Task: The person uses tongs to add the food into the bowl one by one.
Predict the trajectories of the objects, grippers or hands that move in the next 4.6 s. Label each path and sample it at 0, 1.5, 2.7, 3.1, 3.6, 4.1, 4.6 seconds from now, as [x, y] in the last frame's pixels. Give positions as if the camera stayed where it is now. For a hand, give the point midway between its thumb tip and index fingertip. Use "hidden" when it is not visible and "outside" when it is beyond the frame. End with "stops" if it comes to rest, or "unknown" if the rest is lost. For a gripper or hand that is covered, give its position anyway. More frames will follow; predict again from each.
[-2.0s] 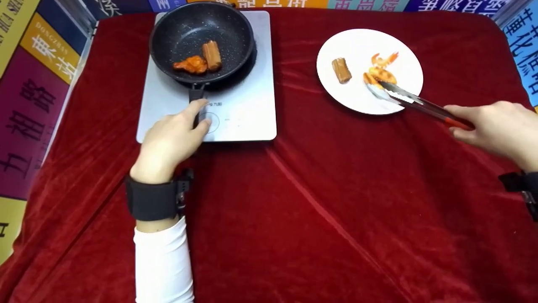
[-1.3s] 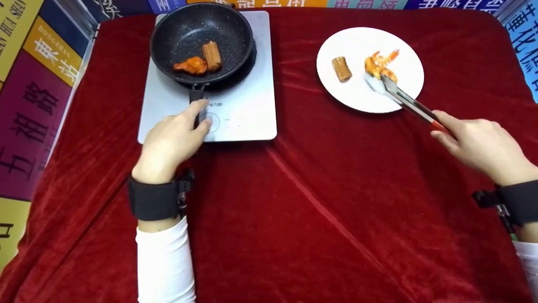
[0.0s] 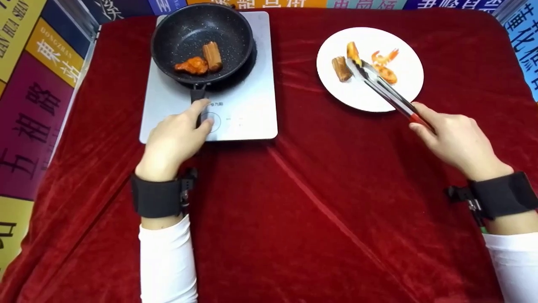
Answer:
metal tongs with red handles: [393, 96] [290, 76] [276, 82] [275, 83] [270, 87] [269, 86] [277, 85]
yellow grilled chicken wing: [353, 53] [242, 25] [229, 54] [227, 61] stops
right hand: [415, 112] [318, 94] [301, 98] [300, 99] [297, 102] [297, 103] [305, 101]

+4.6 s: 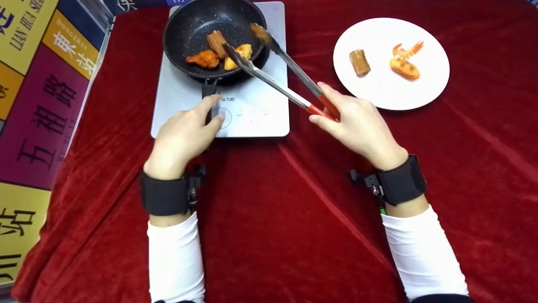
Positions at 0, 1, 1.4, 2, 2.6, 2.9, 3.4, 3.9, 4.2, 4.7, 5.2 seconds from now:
metal tongs with red handles: [290, 82] [349, 60] [370, 63] [386, 74] [389, 86] [388, 91] [387, 90] [381, 91] stops
right hand: [320, 98] [373, 83] [393, 80] [404, 90] [405, 102] [403, 104] [401, 104] [393, 107] [392, 110] [391, 100] [394, 98]

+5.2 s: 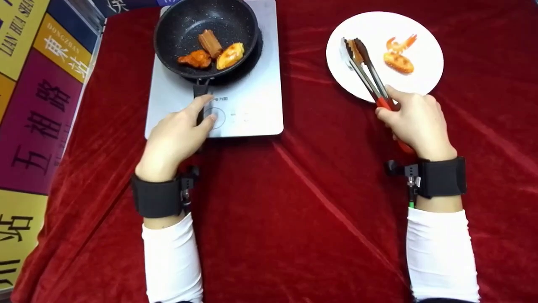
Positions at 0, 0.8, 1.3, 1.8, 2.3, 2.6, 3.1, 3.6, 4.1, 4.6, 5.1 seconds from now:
metal tongs with red handles: [373, 82] [375, 74] [371, 67] [363, 63] [349, 60] [343, 57] [318, 64] [297, 55] [280, 50] [276, 54] [273, 58]
brown pork rib piece: [355, 51] [359, 37] [355, 27] [348, 18] [330, 12] [323, 7] [288, 6] [270, 1] outside [247, 5] [243, 13]
right hand: [387, 93] [388, 88] [382, 85] [375, 79] [360, 77] [355, 74] [332, 78] [313, 71] [296, 66] [290, 68] [287, 72]

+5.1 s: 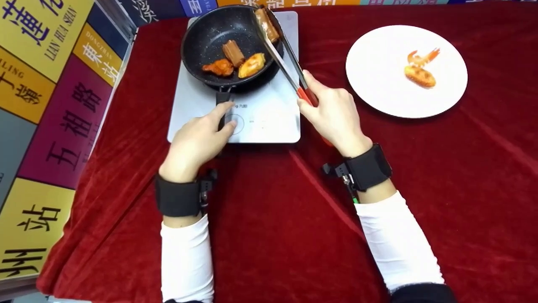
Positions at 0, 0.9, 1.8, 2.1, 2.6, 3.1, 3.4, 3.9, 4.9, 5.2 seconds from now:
metal tongs with red handles: [293, 69] [292, 74] [288, 76] [288, 76] [291, 74] [304, 68] [320, 66] [375, 56] [409, 73] [421, 77]
brown pork rib piece: [267, 26] [264, 31] [252, 42] stops
right hand: [306, 83] [305, 86] [303, 87] [305, 87] [307, 86] [320, 83] [334, 79] [385, 69] [417, 89] [426, 98]

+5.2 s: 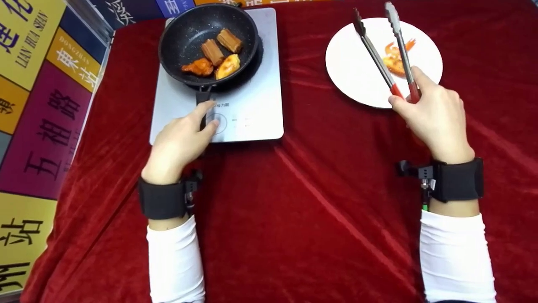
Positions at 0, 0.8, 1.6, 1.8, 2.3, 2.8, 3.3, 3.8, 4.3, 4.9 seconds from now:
metal tongs with red handles: [396, 66] [420, 77] [409, 77] [405, 78] [399, 78] [402, 72] [402, 72] [406, 70] [405, 64] [390, 59]
orange and white shrimp: [399, 48] [399, 48] [397, 46] [392, 45] [383, 43] [385, 39] [383, 39] [386, 37] [384, 28] [367, 21]
right hand: [403, 88] [423, 99] [414, 101] [409, 97] [403, 90] [407, 97] [405, 92] [408, 92] [407, 83] [395, 77]

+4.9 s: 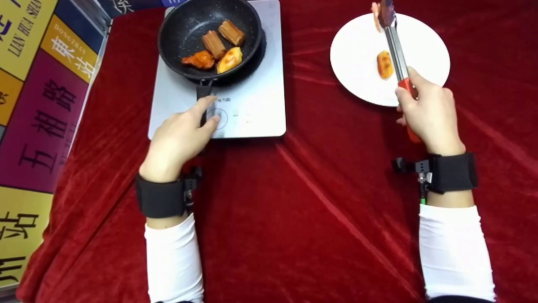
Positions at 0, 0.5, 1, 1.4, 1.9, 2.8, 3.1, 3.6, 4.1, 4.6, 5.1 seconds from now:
metal tongs with red handles: [398, 56] [375, 56] [340, 61] [320, 62] [288, 61] [277, 64] [277, 65] [278, 66] [273, 73] [275, 74] [277, 76]
orange and white shrimp: [377, 15] [348, 9] [306, 8] [284, 9] [246, 6] [239, 13] [239, 17] [246, 40] stops
right hand: [403, 75] [384, 71] [353, 79] [336, 81] [305, 78] [295, 81] [294, 82] [295, 82] [290, 87] [293, 87] [299, 88]

